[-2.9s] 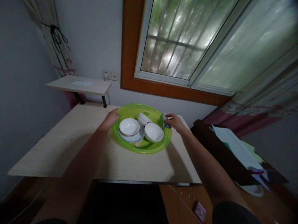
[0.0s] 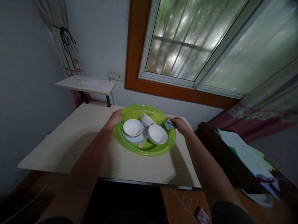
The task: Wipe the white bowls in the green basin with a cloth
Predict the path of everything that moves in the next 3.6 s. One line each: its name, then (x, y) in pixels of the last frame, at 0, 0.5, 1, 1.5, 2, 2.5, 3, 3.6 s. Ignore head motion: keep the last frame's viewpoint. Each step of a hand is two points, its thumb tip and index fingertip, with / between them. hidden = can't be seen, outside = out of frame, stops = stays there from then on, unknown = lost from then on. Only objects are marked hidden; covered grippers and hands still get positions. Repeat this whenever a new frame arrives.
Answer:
green plastic basin: (146, 130) (145, 130) (145, 130) (145, 129) (143, 128) (140, 128) stops
small grey cloth: (169, 124) (172, 132) (167, 123) (170, 130) (168, 125) (170, 126) (165, 124) (164, 121)
right hand: (169, 119)/(172, 121) (173, 128)/(176, 129) (167, 118)/(170, 119) (172, 125)/(174, 126) (166, 118)/(169, 120) (170, 119)/(172, 121) (162, 130)/(163, 121) (164, 116)/(164, 118)

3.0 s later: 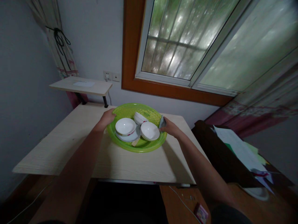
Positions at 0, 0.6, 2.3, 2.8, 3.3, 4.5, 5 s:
small grey cloth: (162, 123) (161, 120) (170, 116) (159, 114) (162, 119) (165, 123) (163, 116)
right hand: (159, 129)/(160, 120) (161, 115)/(161, 117) (171, 112)/(170, 114) (159, 116)/(157, 111) (164, 123)/(161, 119) (167, 130)/(162, 126) (164, 117)/(162, 116)

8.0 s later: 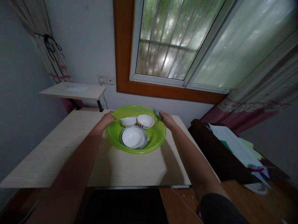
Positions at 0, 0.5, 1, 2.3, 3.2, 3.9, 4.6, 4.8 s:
small grey cloth: hidden (167, 125) (159, 115) (162, 124) (160, 120) (161, 123) (159, 120) (162, 123)

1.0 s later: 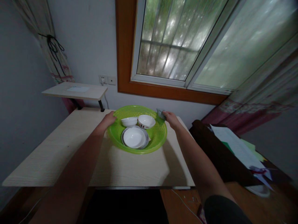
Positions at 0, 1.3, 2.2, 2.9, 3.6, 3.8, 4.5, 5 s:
small grey cloth: (160, 116) (163, 125) (161, 121) (162, 123) (160, 120) (163, 123) (162, 121) (166, 130)
right hand: (162, 111)/(161, 116) (163, 126)/(167, 126) (164, 121)/(163, 123) (162, 115)/(161, 120) (157, 115)/(156, 118) (160, 118)/(160, 122) (159, 115)/(159, 119) (166, 124)/(164, 125)

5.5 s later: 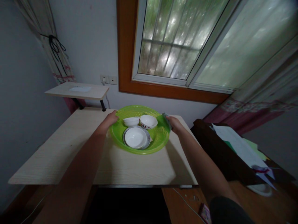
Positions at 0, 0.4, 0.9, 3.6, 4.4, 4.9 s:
small grey cloth: (164, 122) (168, 130) hidden (160, 118) (163, 118) (170, 127)
right hand: (165, 114)/(162, 116) (168, 123)/(166, 124) unknown

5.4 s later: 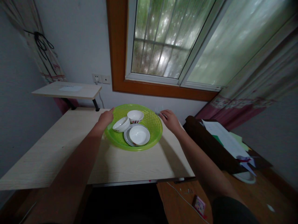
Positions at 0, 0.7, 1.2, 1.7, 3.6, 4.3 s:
small grey cloth: (161, 115) (153, 127) (154, 129) (149, 118) (154, 132) (154, 132)
right hand: (160, 115)/(158, 115) (153, 129)/(156, 134) (149, 134)/(155, 138) (148, 125)/(148, 123) (154, 132)/(155, 137) (157, 128)/(155, 136)

